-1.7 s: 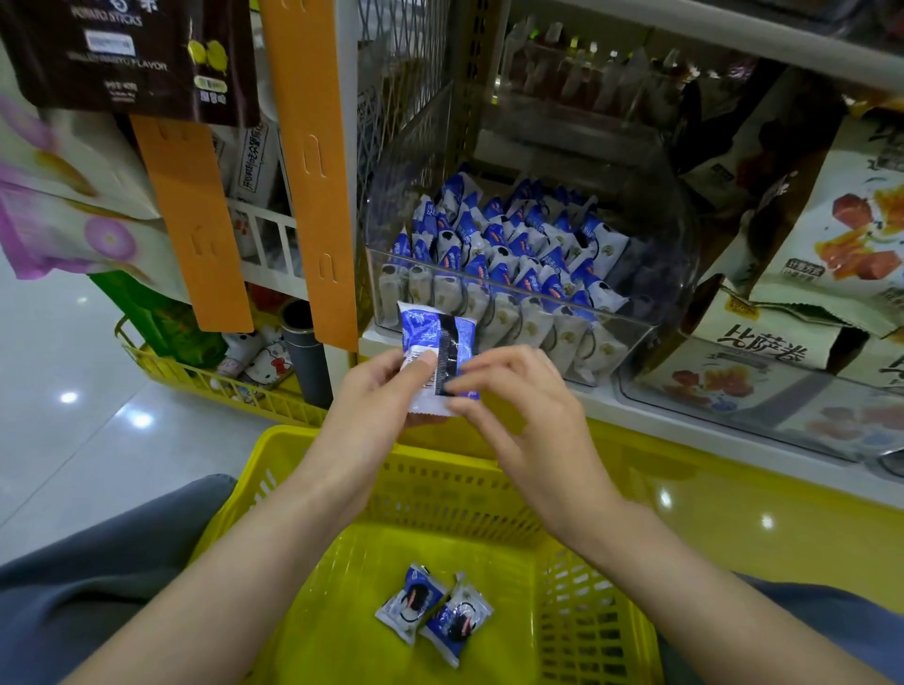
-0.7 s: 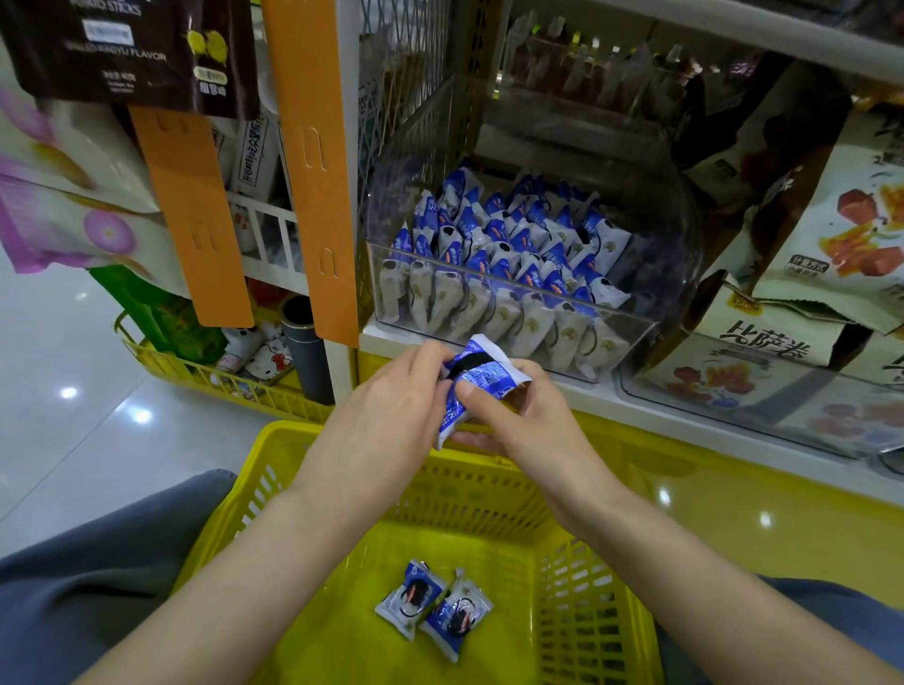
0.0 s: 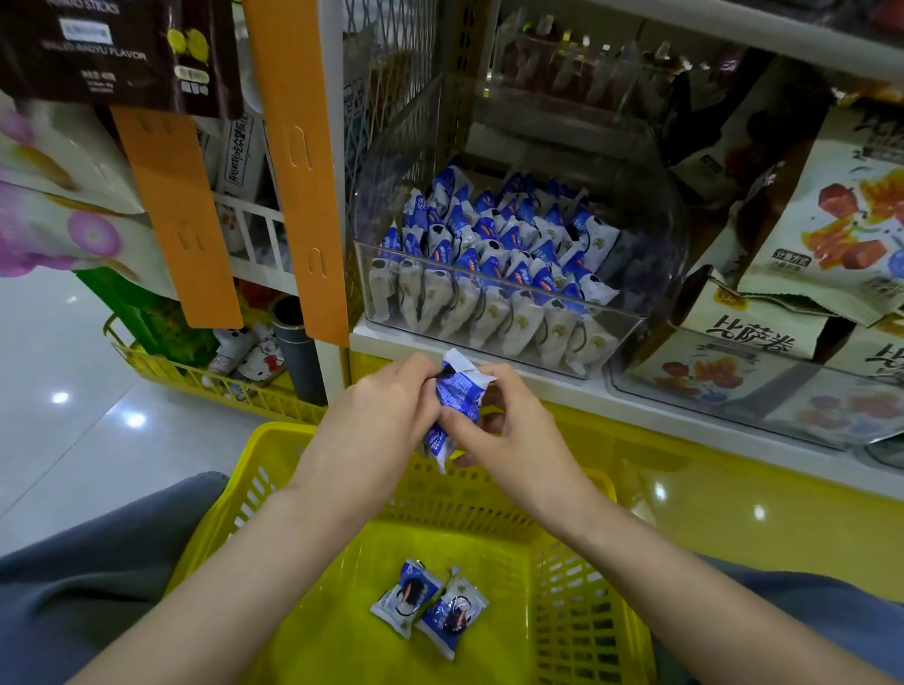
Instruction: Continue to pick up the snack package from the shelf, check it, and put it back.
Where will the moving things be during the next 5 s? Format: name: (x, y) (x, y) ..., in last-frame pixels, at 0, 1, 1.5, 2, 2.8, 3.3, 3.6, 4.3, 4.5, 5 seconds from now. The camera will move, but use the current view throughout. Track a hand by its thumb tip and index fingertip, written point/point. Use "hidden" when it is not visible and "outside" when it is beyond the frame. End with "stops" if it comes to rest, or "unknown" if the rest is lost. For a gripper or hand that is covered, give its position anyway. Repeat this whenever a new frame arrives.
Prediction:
blue and white cookie packet: (456, 401) (443, 407) (461, 324) (508, 124) (464, 171) (463, 167) (463, 167) hidden hidden hidden
blue and white cookie packet: hidden hidden hidden hidden hidden hidden hidden (472, 203) (449, 325) (458, 425)
left hand: (435, 374)/(439, 377) (431, 341)/(457, 375) (422, 246)/(439, 254) (432, 255)/(423, 271) (427, 257)/(426, 268) (427, 259)/(424, 268) (428, 260)/(427, 268) (403, 222)/(406, 203) (443, 295)/(454, 299) (452, 356)/(459, 393)
right hand: (431, 408)/(449, 380) (445, 381)/(442, 355) (468, 341)/(462, 321) (506, 125)/(514, 127) (468, 159)/(471, 173) (513, 159)/(523, 165) (497, 169)/(505, 174) (496, 171)/(493, 175) (470, 303)/(465, 306) (463, 387)/(472, 394)

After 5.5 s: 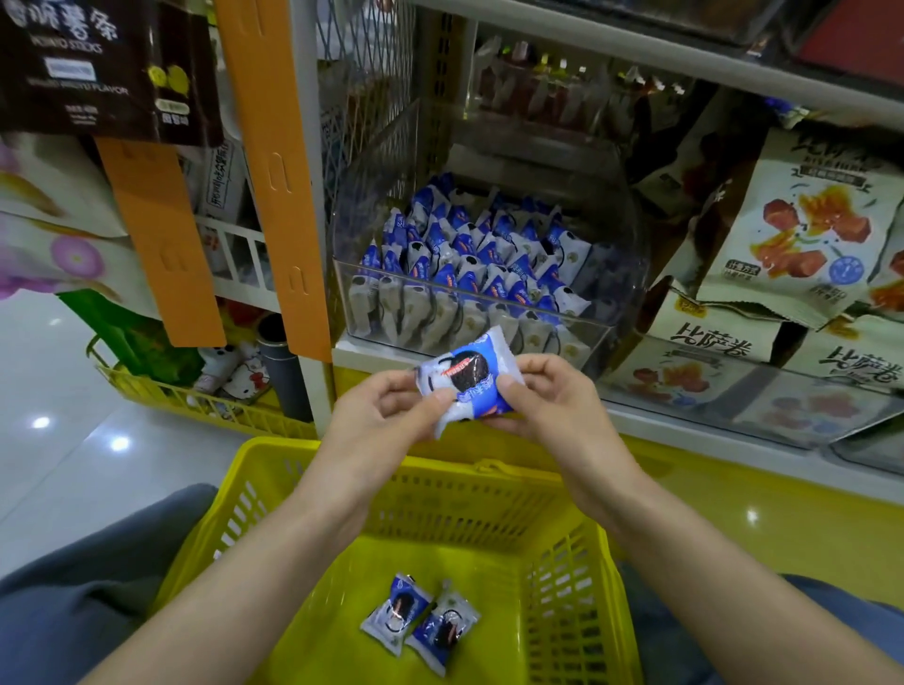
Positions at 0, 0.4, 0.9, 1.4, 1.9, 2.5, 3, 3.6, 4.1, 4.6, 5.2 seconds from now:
blue and white cookie packet: (469, 380) (426, 417) (442, 451) (460, 411) (437, 400) (422, 400) (427, 406) (426, 411) (437, 402) (447, 398) (445, 376)
left hand: (448, 386)/(443, 377) (414, 369)/(417, 393) (440, 389)/(444, 408) (452, 405)/(441, 383) (446, 383)/(459, 370) (434, 381)/(446, 373) (437, 393)/(435, 381) (423, 380)/(418, 379) (422, 374)/(418, 347) (431, 375)/(436, 407) (422, 337)/(435, 346)
right hand: (496, 375)/(494, 369) (442, 442)/(458, 382) (445, 396)/(447, 406) (486, 361)/(484, 382) (435, 405)/(442, 369) (439, 400)/(431, 383) (448, 391)/(440, 390) (446, 390)/(428, 393) (430, 424)/(435, 375) (463, 382)/(459, 344) (443, 384)/(442, 375)

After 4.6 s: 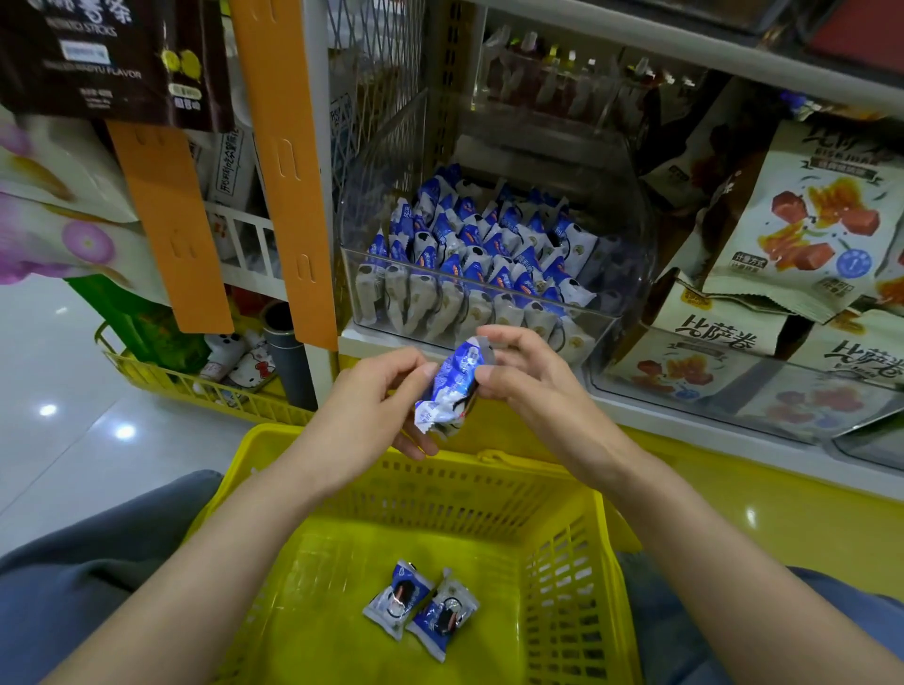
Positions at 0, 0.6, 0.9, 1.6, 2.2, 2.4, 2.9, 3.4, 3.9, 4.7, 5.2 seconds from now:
blue and white cookie packet: (452, 386) (450, 364) (447, 353) (502, 140) (480, 177) (466, 183) hidden hidden hidden hidden hidden
blue and white cookie packet: hidden hidden hidden hidden hidden hidden hidden (494, 150) (421, 267) (452, 426) (439, 375)
left hand: (437, 363)/(441, 394) (428, 325)/(441, 335) (430, 332)/(431, 325) (441, 258)/(434, 253) (424, 257)/(418, 280) (423, 256)/(417, 278) (424, 257)/(418, 277) (425, 259)/(416, 281) (404, 263)/(404, 256) (442, 361)/(452, 389) (422, 344)/(424, 343)
right hand: (468, 370)/(465, 334) (449, 372)/(448, 364) (447, 383)/(439, 352) (503, 143)/(506, 159) (479, 182)/(491, 180) (472, 174)/(473, 199) (496, 182)/(504, 188) (504, 113)/(505, 107) (447, 235)/(449, 230) (448, 375)/(453, 383) (460, 407)/(460, 386)

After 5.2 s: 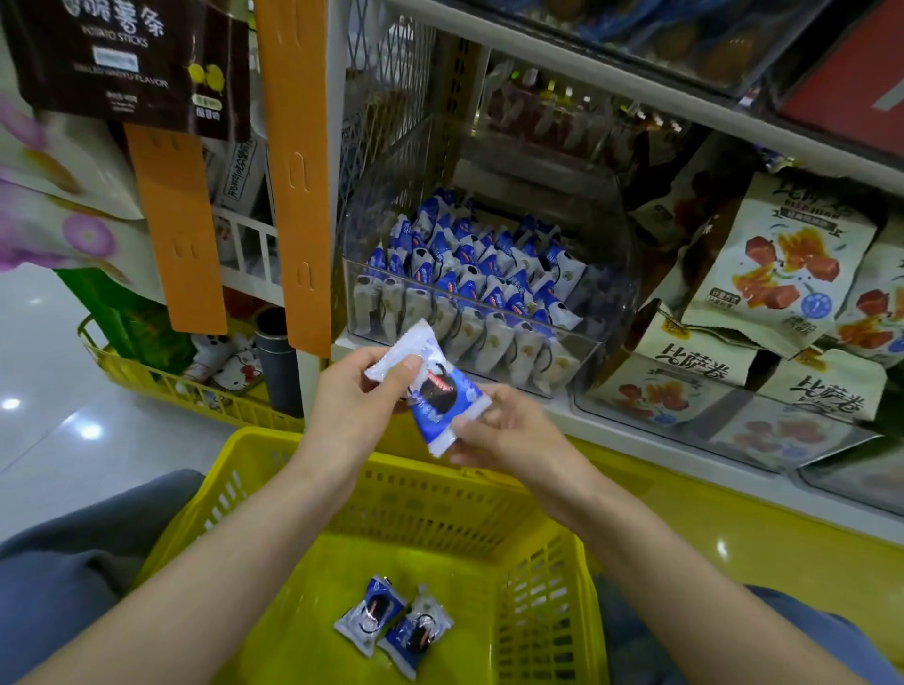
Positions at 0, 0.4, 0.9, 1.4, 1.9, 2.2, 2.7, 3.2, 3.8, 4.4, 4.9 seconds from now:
blue and white cookie packet: (429, 387) (443, 419) (435, 439) (442, 388) (431, 386) (440, 386) (429, 399) (443, 391) (466, 388) (447, 395) (441, 396)
left hand: (415, 356)/(417, 355) (436, 372)/(445, 379) (439, 370)/(445, 391) (409, 357)/(417, 363) (399, 346)/(412, 352) (438, 366)/(447, 373) (426, 378)/(439, 363) (460, 392)/(443, 355) (423, 382)/(455, 358) (432, 380)/(449, 379) (419, 367)/(430, 375)
right hand: (448, 419)/(449, 399) (437, 403)/(447, 380) (448, 393)/(451, 406) (455, 413)/(462, 382) (435, 407)/(435, 390) (441, 415)/(447, 381) (441, 389)/(453, 373) (455, 382)/(449, 379) (461, 371)/(453, 362) (436, 391)/(446, 363) (435, 390)/(439, 360)

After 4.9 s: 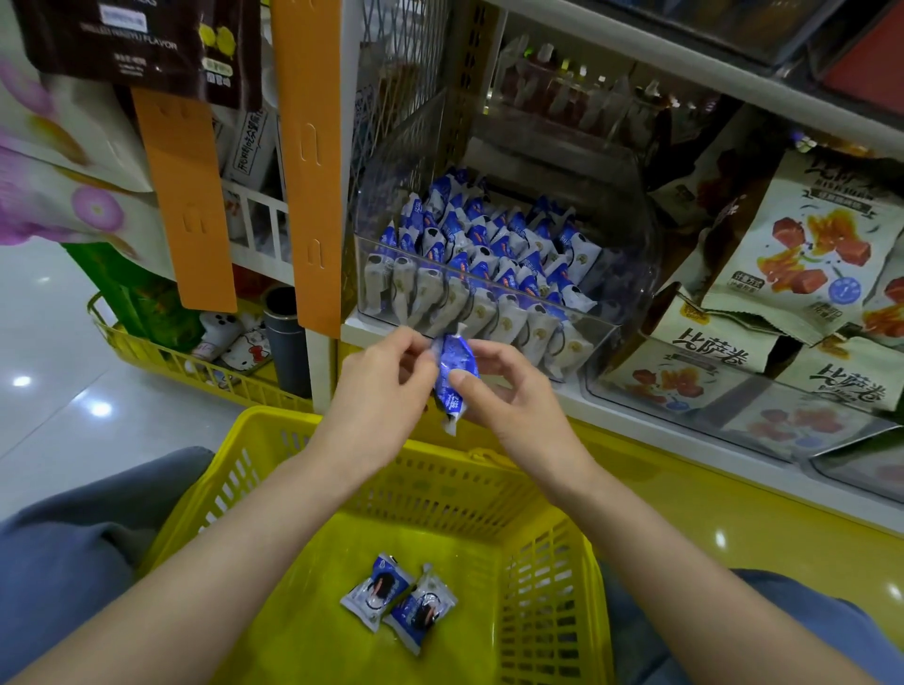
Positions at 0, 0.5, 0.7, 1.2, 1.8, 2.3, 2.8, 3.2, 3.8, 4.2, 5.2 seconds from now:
blue and white cookie packet: (453, 377) (463, 359) (462, 322) (524, 154) (491, 189) hidden hidden hidden hidden hidden hidden
blue and white cookie packet: hidden hidden hidden hidden hidden hidden (528, 165) (472, 212) (451, 399) (480, 372) (461, 376)
left hand: (432, 348)/(443, 356) (442, 332)/(453, 327) (438, 287)/(456, 288) (449, 234)/(437, 258) (443, 247)/(426, 276) (442, 246)/(430, 275) (443, 247)/(431, 275) (441, 221)/(431, 196) (443, 342)/(461, 358) (476, 365)/(470, 353) (453, 351)/(437, 319)
right hand: (448, 371)/(451, 341) (430, 391)/(465, 326) (458, 338)/(457, 317) (519, 156)/(537, 159) (495, 182)/(494, 191) (534, 186)/(547, 190) (538, 137)/(542, 144) (502, 173)/(501, 180) (460, 356)/(455, 357) (505, 336)/(491, 340) (475, 366)/(466, 366)

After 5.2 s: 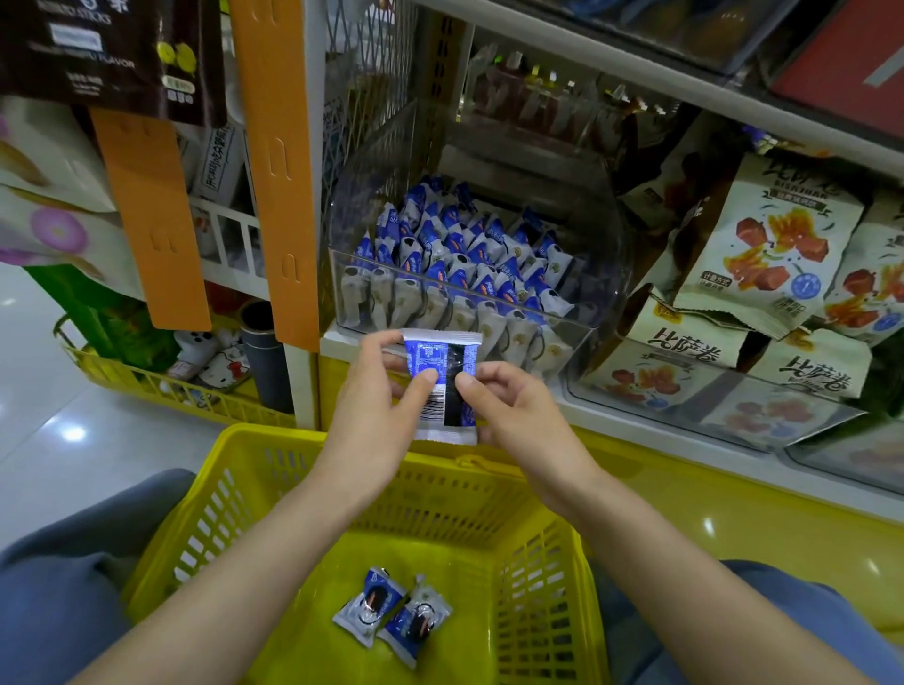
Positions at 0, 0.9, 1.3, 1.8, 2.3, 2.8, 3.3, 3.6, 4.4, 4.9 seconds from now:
blue and white cookie packet: (442, 386) (443, 398) (455, 379) (426, 369) (431, 364) (504, 158) (495, 187) (492, 198) (491, 197) hidden
left hand: (433, 361)/(415, 330) (421, 360)/(430, 379) (458, 372)/(469, 355) (384, 333)/(422, 338) (417, 305)/(435, 316) (426, 263)/(425, 270) (421, 273)/(415, 286) (423, 272)/(417, 285) (421, 270)/(418, 284) (426, 270)/(435, 262)
right hand: (456, 375)/(447, 375) (432, 387)/(441, 357) (436, 382)/(467, 343) (453, 376)/(442, 371) (439, 381)/(434, 358) (510, 147)/(524, 135) (503, 185)/(513, 182) (503, 201)/(500, 206) (521, 197)/(529, 204) (474, 157)/(466, 154)

